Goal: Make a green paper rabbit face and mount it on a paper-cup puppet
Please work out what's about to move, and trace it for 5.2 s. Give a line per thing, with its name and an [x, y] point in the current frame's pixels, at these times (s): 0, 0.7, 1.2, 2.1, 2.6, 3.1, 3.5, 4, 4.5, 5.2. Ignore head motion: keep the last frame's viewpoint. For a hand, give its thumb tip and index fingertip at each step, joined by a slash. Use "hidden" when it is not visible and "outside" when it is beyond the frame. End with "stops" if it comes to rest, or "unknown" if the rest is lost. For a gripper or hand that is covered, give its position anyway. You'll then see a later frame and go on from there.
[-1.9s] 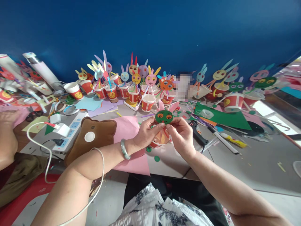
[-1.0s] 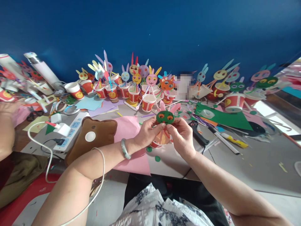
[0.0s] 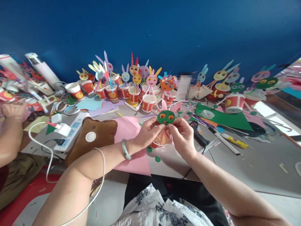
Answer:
paper-cup puppet with green rabbit face: [164, 128] [163, 128] [164, 128] [163, 128] [163, 128] [162, 128] [159, 127] [159, 127] [168, 118] [173, 115]
left hand: [167, 124]/[166, 123] [167, 123]/[166, 122] [166, 123]/[166, 122] [166, 123]/[165, 121] [166, 122]/[166, 122] [166, 121]/[166, 121] [165, 119]/[164, 119] [163, 120]/[162, 119] [157, 112]/[159, 111] [161, 120]/[159, 120]
right hand: [168, 123]/[169, 125] [167, 124]/[169, 125] [167, 124]/[168, 126] [167, 124]/[168, 126] [167, 124]/[168, 126] [167, 124]/[169, 124] [167, 123]/[170, 120] [157, 140]/[163, 111] [164, 131]/[173, 107] [168, 127]/[169, 116]

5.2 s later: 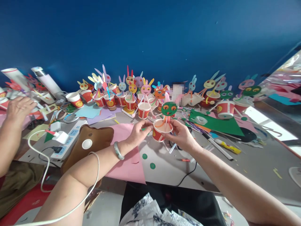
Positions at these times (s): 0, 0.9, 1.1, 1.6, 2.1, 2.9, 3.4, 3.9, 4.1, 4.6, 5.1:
paper-cup puppet with green rabbit face: [165, 122] [162, 122] [162, 122] [156, 125] [153, 129] [153, 130] [154, 129] [155, 130] [154, 130] [154, 130] [152, 127]
left hand: [154, 126]/[152, 126] [151, 125]/[148, 127] [150, 124]/[148, 127] [155, 126]/[154, 124] [158, 129]/[155, 133] [160, 130]/[156, 133] [164, 144]/[159, 132] [163, 142]/[160, 134] [161, 141]/[159, 133] [161, 139]/[159, 132] [160, 135]/[158, 130]
right hand: [160, 133]/[162, 123] [162, 132]/[163, 122] [162, 132]/[163, 123] [157, 137]/[157, 127] [154, 142]/[156, 128] [161, 136]/[162, 139] [161, 135]/[162, 136] [163, 135]/[162, 137] [163, 135]/[162, 137] [163, 135]/[162, 134] [189, 140]/[189, 138]

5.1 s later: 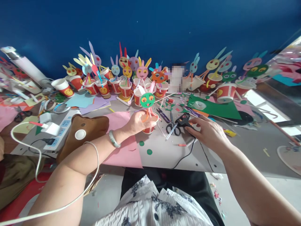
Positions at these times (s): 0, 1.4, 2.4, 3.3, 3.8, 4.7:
paper-cup puppet with green rabbit face: [149, 114] [153, 116] [153, 116] [149, 120] [148, 123] [150, 128]
left hand: [157, 122]/[155, 117] [142, 126]/[141, 123] [138, 116]/[135, 116] [152, 121]/[155, 115] [149, 127]/[150, 122] [152, 127]/[154, 125]
right hand: [186, 126]/[187, 123] [160, 122]/[161, 118] [162, 124]/[157, 120] [158, 126]/[152, 121] [159, 130]/[151, 125] [160, 135]/[153, 131]

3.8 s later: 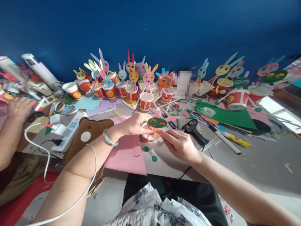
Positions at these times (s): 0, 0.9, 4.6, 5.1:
right hand: [165, 136]/[157, 131] [166, 142]/[159, 137] [164, 141]/[157, 136] [165, 135]/[157, 128]

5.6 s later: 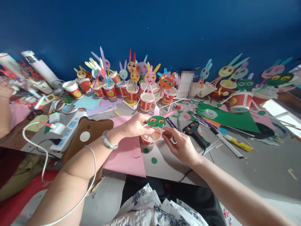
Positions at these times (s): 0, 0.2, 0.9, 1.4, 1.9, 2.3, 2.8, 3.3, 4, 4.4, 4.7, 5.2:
paper-cup puppet with green rabbit face: [153, 130] [153, 130] [151, 128] [150, 127] [150, 129] [148, 128] stops
black hot glue gun: [195, 133] [195, 133] [195, 133] [195, 133] [195, 133] [195, 133] [195, 133] [195, 133] [194, 133] [198, 133] [192, 136] [178, 143]
left hand: [155, 131]/[153, 130] [154, 130]/[149, 130] [161, 138]/[159, 130] [160, 133]/[157, 128] [160, 135]/[155, 128] [160, 129]/[155, 126] [152, 125]/[156, 127] [158, 127]/[155, 127] stops
right hand: [165, 136]/[160, 130] [164, 136]/[161, 135] [163, 135]/[158, 135] [157, 132]/[159, 134] [157, 128]/[161, 129] [158, 129]/[162, 129] [155, 128]/[161, 129] [159, 127]/[163, 126] [195, 140]/[197, 134] [200, 139]/[203, 131] unknown

